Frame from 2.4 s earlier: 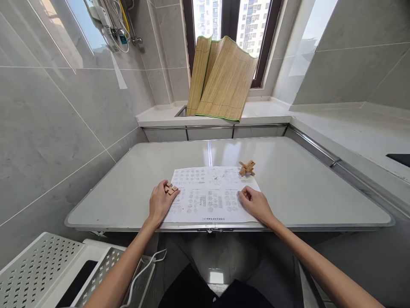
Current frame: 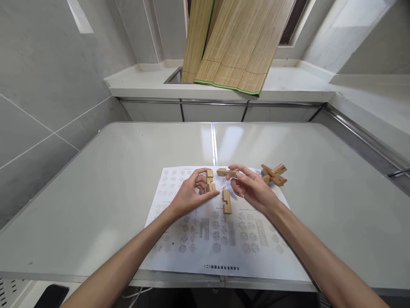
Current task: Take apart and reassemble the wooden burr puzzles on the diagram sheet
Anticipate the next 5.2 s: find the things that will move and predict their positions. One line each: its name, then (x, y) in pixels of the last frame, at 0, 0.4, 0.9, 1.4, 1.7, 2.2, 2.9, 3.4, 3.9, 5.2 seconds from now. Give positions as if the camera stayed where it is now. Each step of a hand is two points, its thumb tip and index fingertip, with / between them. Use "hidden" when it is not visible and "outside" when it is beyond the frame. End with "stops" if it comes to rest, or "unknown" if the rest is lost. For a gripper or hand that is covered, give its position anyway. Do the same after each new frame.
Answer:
light wooden burr puzzle: (210, 180) (210, 182) (213, 184) (215, 185) (209, 180) (210, 181) (213, 186) (213, 190) (214, 191) (240, 168)
light notched wooden piece: (226, 173) (225, 173) (215, 182) (215, 182) (209, 177) (210, 176) hidden hidden hidden hidden
light notched wooden piece: (227, 202) (227, 202) (227, 202) (227, 202) (227, 202) (225, 189) (221, 188) (220, 190) (219, 191) hidden
left hand: (219, 193)/(212, 172) (221, 195)/(213, 173) (223, 200)/(217, 176) (224, 203)/(218, 177) (220, 193)/(212, 172) (220, 194)/(211, 173) (223, 200)/(215, 177) (225, 207)/(216, 181) (226, 209)/(219, 182) (216, 189)/(215, 179)
right hand: (236, 173)/(229, 170) (235, 172)/(225, 177) (223, 185)/(219, 180) (222, 187)/(221, 181) (225, 185)/(226, 183) (227, 192)/(221, 188) (223, 192)/(226, 187) (222, 194)/(225, 189) (229, 186)/(227, 185) (241, 168)/(247, 175)

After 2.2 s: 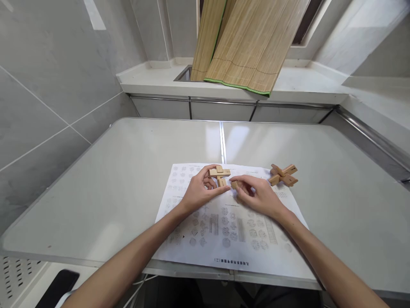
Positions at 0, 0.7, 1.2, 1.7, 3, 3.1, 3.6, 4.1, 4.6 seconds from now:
light wooden burr puzzle: (220, 176) (223, 182) (223, 186) (224, 186) (250, 165) (251, 165) (257, 164) stops
left hand: (230, 189)/(220, 169) (232, 196)/(224, 173) (234, 202)/(226, 177) (236, 204)/(228, 179) (226, 185)/(224, 175) (226, 185)/(225, 176) (226, 185)/(225, 180) (226, 181)/(226, 185) (209, 167)/(205, 177)
right hand: (235, 189)/(230, 185) (232, 188)/(235, 183) (231, 190)/(234, 185) (239, 182)/(236, 181) (251, 166)/(256, 173) (252, 166)/(258, 172) (260, 167)/(265, 172) (242, 173)/(250, 183) (238, 183)/(255, 192)

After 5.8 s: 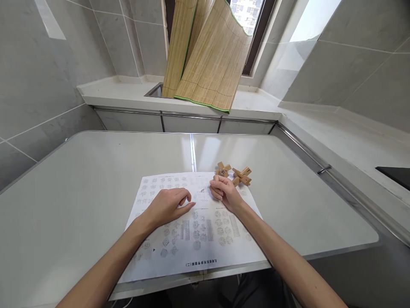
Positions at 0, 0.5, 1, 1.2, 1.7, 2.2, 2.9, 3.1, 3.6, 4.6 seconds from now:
dark wooden burr puzzle: (242, 177) (242, 177) (242, 177) (242, 177) (242, 177) (242, 177) (242, 177) (242, 177) (242, 167) (226, 175)
left hand: (193, 203)/(187, 204) (190, 206)/(183, 200) (187, 198)/(185, 201) (186, 198)/(185, 200) (187, 197)/(185, 200) (187, 197)/(185, 200) (187, 197)/(185, 201) (187, 197)/(185, 200) (188, 197)/(185, 200) (195, 200)/(190, 194)
right hand: (210, 181)/(222, 190) (211, 181)/(223, 189) (214, 176)/(225, 188) (225, 167)/(231, 186) (248, 162)/(243, 182) (267, 159)/(251, 164) (272, 159)/(264, 163) (268, 160)/(262, 162) (255, 160)/(254, 164) (248, 165)/(248, 178)

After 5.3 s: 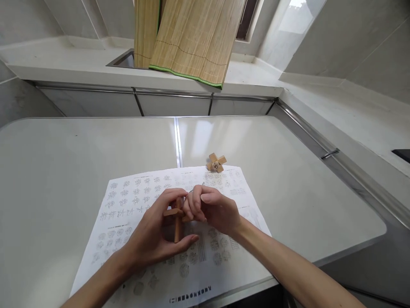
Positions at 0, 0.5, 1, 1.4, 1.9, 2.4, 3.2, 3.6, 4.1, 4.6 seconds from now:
dark wooden burr puzzle: (177, 218) (173, 207) (179, 195) (178, 197) (175, 202) (174, 202) (149, 190) (154, 196) (160, 210) (163, 212)
dark notched wooden slat: hidden hidden hidden hidden hidden hidden (166, 222) (161, 230) stops
dark slotted wooden slat: hidden hidden hidden hidden hidden hidden (167, 185) (174, 192) (180, 203) (183, 203)
left hand: (193, 231)/(189, 195) (188, 219)/(178, 184) (174, 196)/(176, 184) (177, 197)/(178, 194) (176, 199)/(179, 193) (175, 197)/(177, 198) (158, 182)/(159, 189) (167, 189)/(166, 191) (178, 200)/(175, 200) (177, 200)/(176, 206)
right hand: (198, 198)/(200, 209) (182, 196)/(184, 201) (192, 181)/(192, 189) (191, 183)/(190, 189) (187, 188)/(187, 194) (177, 225)/(182, 175) (179, 226)/(171, 192) (178, 227)/(172, 192) (173, 230)/(182, 175) (178, 226)/(179, 185)

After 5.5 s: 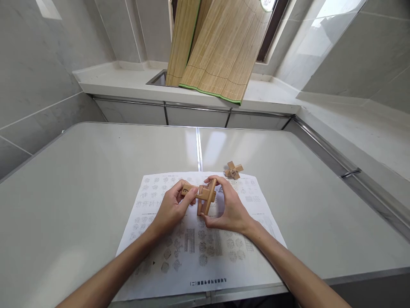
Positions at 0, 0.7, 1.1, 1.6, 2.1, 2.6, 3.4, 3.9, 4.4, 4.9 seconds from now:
dark wooden burr puzzle: (197, 192) (197, 194) (172, 184) (179, 203) (185, 207) (185, 209) (191, 216) (166, 188) (145, 180) (126, 195)
dark slotted wooden slat: (210, 196) (211, 196) (215, 191) (217, 192) (211, 197) (206, 202) (204, 203) hidden hidden hidden
left hand: (198, 187)/(195, 197) (199, 189)/(196, 197) (175, 173)/(174, 185) (186, 179)/(178, 194) (190, 189)/(183, 195) (200, 200)/(195, 188) (208, 221)/(206, 189) (183, 186)/(179, 174) (162, 175)/(153, 168) (178, 182)/(172, 171)
right hand: (205, 215)/(207, 182) (206, 215)/(207, 182) (208, 207)/(212, 176) (210, 204)/(211, 176) (209, 213)/(206, 182) (203, 221)/(202, 185) (206, 202)/(204, 183) (217, 183)/(216, 187) (225, 177)/(229, 170) (226, 177)/(228, 170)

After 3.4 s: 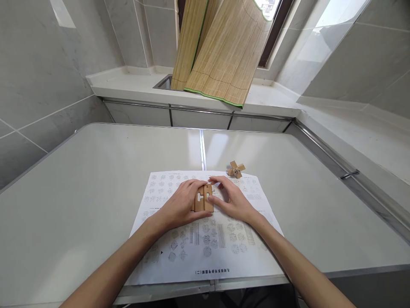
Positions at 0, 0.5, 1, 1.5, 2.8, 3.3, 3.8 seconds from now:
light wooden burr puzzle: (235, 169) (235, 169) (237, 169) (236, 171) (206, 193) (205, 190) (206, 194)
dark wooden burr puzzle: (201, 198) (177, 178) (157, 173) (147, 180) stops
left hand: (212, 215)/(210, 185) (188, 183)/(184, 171) (169, 172)/(160, 165) (183, 178)/(178, 168) (212, 199)/(210, 186) (211, 195)/(207, 185) (216, 208)/(206, 182)
right hand: (210, 197)/(208, 180) (220, 179)/(219, 184) (228, 174)/(232, 168) (229, 174)/(231, 168) (215, 193)/(213, 194) (211, 195)/(209, 193) (212, 199)/(213, 199)

